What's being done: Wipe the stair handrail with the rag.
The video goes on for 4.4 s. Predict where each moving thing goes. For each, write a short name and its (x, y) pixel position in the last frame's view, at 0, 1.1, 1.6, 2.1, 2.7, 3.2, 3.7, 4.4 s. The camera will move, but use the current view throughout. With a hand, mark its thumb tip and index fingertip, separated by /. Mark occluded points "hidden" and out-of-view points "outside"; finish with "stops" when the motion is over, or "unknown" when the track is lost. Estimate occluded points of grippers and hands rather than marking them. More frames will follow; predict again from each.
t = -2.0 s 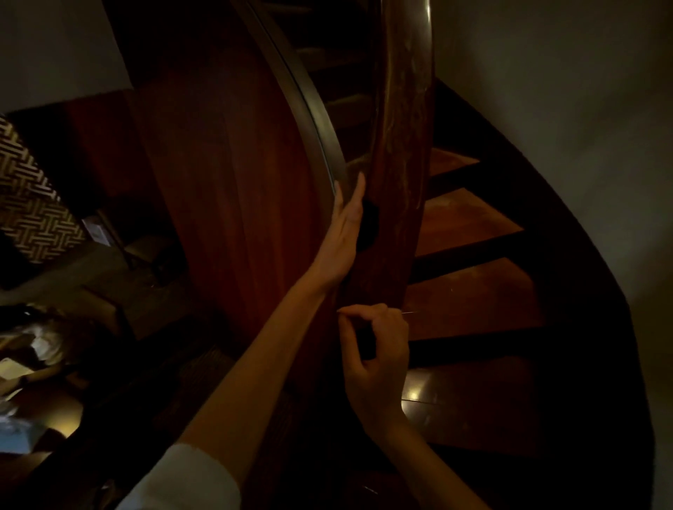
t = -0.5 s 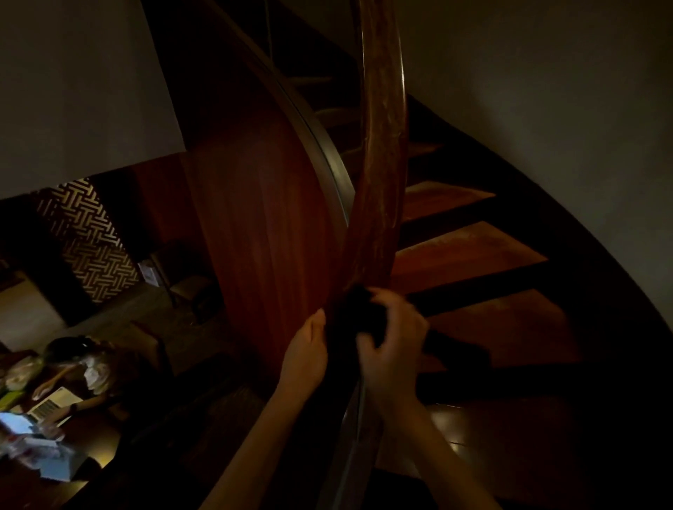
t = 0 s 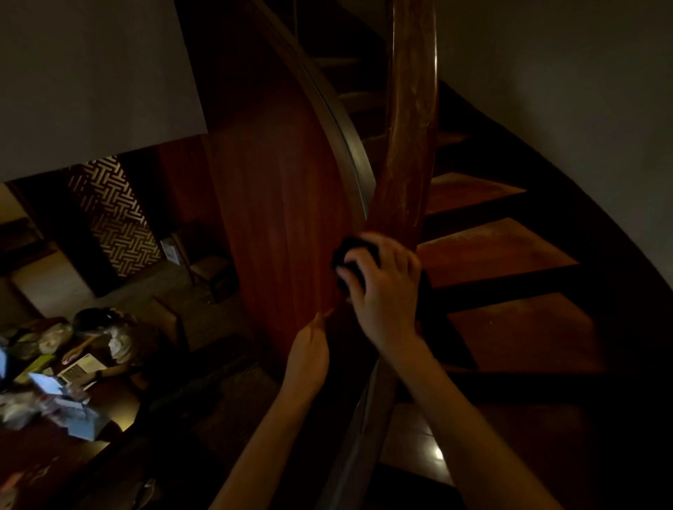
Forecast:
black rag: (357, 259) (372, 201) (380, 208) (374, 185) (410, 136) (439, 180) (434, 262) (438, 220)
left hand: (318, 310)/(340, 308) (321, 313)/(343, 311) (352, 232)/(359, 235) (353, 237)/(358, 241) (346, 230)/(372, 241) (369, 172)/(384, 201) (366, 174)/(387, 197) (410, 214)/(405, 180)
right hand: (345, 266)/(350, 261) (356, 205)/(367, 196) (365, 215)/(379, 205) (363, 196)/(374, 185) (399, 139)/(410, 136) (439, 164)/(441, 162) (434, 239)/(429, 234) (427, 195)/(429, 199)

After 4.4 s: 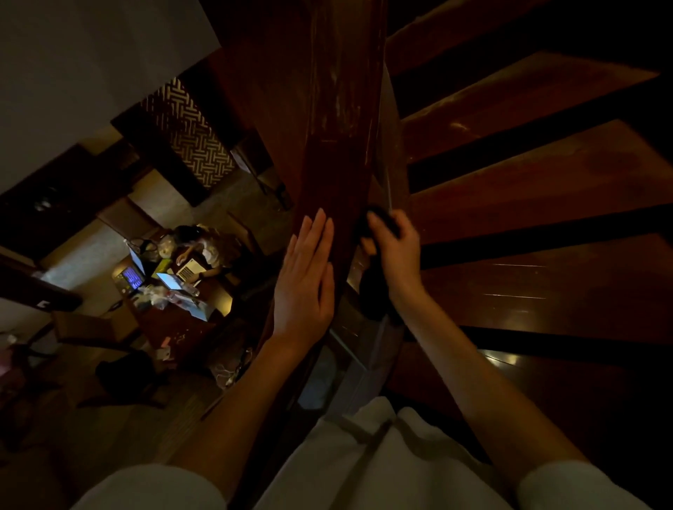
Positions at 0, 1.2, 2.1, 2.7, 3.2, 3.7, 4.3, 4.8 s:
black rag: (376, 252) (385, 202) (352, 326) (351, 298) (367, 233) (375, 220) (350, 208) (305, 169)
left hand: (330, 259)/(324, 217) (329, 261)/(326, 216) (324, 256)/(323, 218) (324, 257)/(322, 219) (320, 257)/(313, 217) (299, 267)/(297, 221) (308, 259)/(298, 222) (302, 269)/(295, 224)
right hand: (368, 218)/(368, 226) (373, 179)/(377, 182) (346, 299)/(343, 299) (364, 276)/(355, 274) (355, 219)/(369, 208) (369, 210)/(377, 192) (333, 192)/(340, 178) (299, 180)/(295, 147)

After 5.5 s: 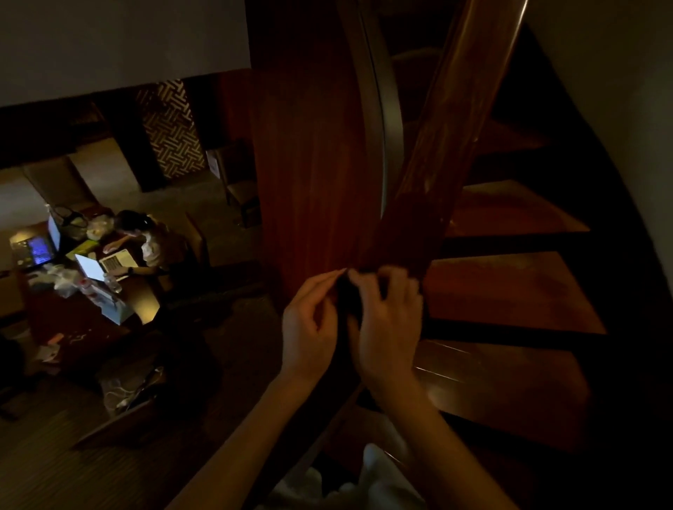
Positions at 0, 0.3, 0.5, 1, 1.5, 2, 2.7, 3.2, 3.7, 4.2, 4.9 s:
black rag: (353, 299) (332, 267) (285, 267) (310, 323) (348, 253) (356, 234) (357, 228) (357, 220) (379, 198) (348, 294) (437, 287)
left hand: (327, 295)/(339, 268) (310, 285)/(317, 255) (277, 271)/(282, 249) (303, 311)/(315, 295) (360, 245)/(360, 233) (373, 229)/(374, 217) (373, 223)/(373, 217) (380, 213)/(376, 203) (401, 195)/(389, 183) (363, 291)/(350, 280) (437, 252)/(414, 202)
right hand: (349, 306)/(359, 272) (314, 269)/(332, 252) (263, 287)/(270, 265) (363, 282)/(382, 263) (372, 284)/(379, 266) (372, 284)/(380, 266) (370, 286)/(380, 267) (372, 285)/(380, 268) (377, 287)/(383, 265) (377, 284)/(379, 264) (434, 268)/(444, 255)

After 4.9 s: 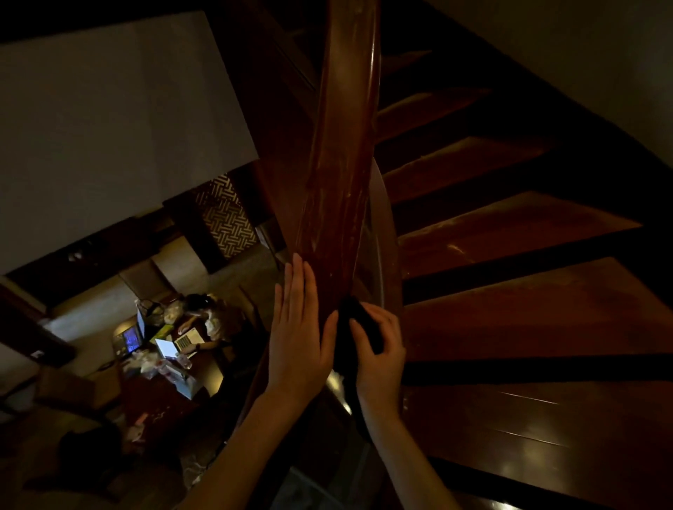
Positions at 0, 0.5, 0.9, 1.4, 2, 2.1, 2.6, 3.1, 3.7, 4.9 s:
black rag: (355, 339) (351, 327) (379, 186) (373, 223) (343, 283) (346, 238) (333, 258) (337, 255) (335, 249) (304, 207)
left hand: (335, 305)/(304, 263) (330, 304)/(302, 260) (329, 305)/(306, 261) (329, 304)/(307, 262) (326, 305)/(304, 262) (324, 304)/(304, 263) (325, 306)/(305, 264) (325, 304)/(304, 263) (327, 305)/(303, 266) (265, 338)/(230, 306)
right hand: (352, 319)/(355, 305) (345, 312)/(348, 300) (376, 173)/(375, 165) (368, 214)/(367, 204) (329, 275)/(334, 256) (331, 231)/(334, 212) (321, 247)/(315, 243) (321, 239)/(316, 236) (318, 240)/(315, 235) (286, 204)/(287, 203)

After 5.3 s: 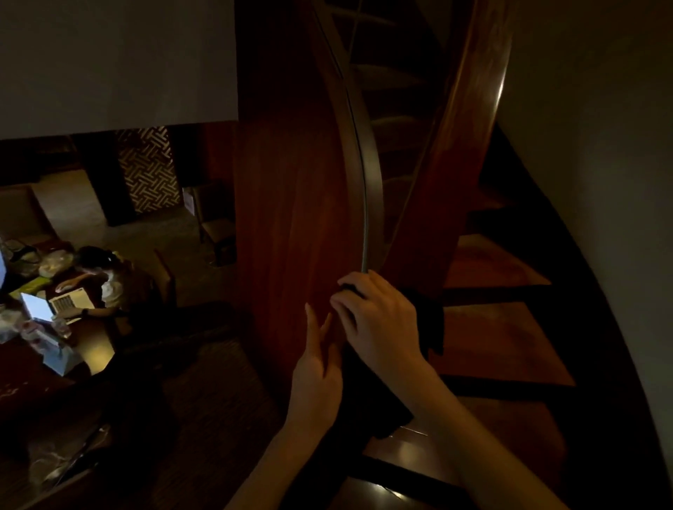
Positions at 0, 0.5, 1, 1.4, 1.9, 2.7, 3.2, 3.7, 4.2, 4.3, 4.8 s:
black rag: (363, 315) (310, 252) (359, 286) (344, 309) (369, 244) (394, 205) (414, 166) (365, 253) (387, 222) (379, 231) (408, 168)
left hand: (338, 334)/(311, 297) (328, 262)/(315, 232) (363, 276)/(360, 265) (351, 306)/(354, 302) (382, 237)/(376, 235) (407, 210)/(404, 176) (422, 173)/(422, 141) (377, 234)/(382, 236) (398, 201)/(400, 198) (393, 218)/(395, 212) (414, 152)/(418, 153)
right hand: (336, 306)/(334, 306) (348, 239)/(330, 232) (424, 243)/(442, 215) stops

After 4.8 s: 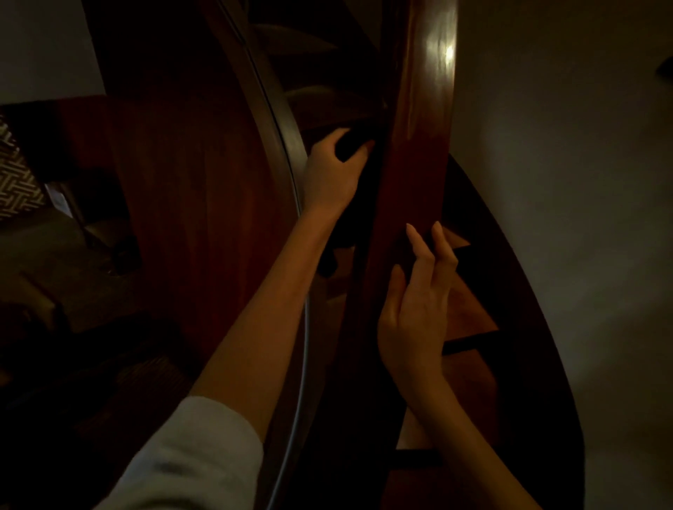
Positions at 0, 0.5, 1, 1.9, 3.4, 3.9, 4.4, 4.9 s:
black rag: (360, 163) (358, 173) (303, 406) (455, 325) (425, 195) (428, 184) (445, 182) (429, 165)
left hand: (366, 143)/(369, 144) (366, 151)/(368, 148) (318, 388)/(332, 381) (441, 283)/(437, 236) (437, 196)/(439, 145) (448, 192)/(446, 142) (413, 188)/(406, 139) (417, 209)/(375, 165)
right hand: (396, 264)/(411, 223) (398, 265)/(410, 224) (398, 269)/(408, 232) (460, 306)/(462, 289) (441, 167)/(433, 156) (435, 170)/(439, 152) (440, 179)/(445, 152) (423, 170)/(410, 157)

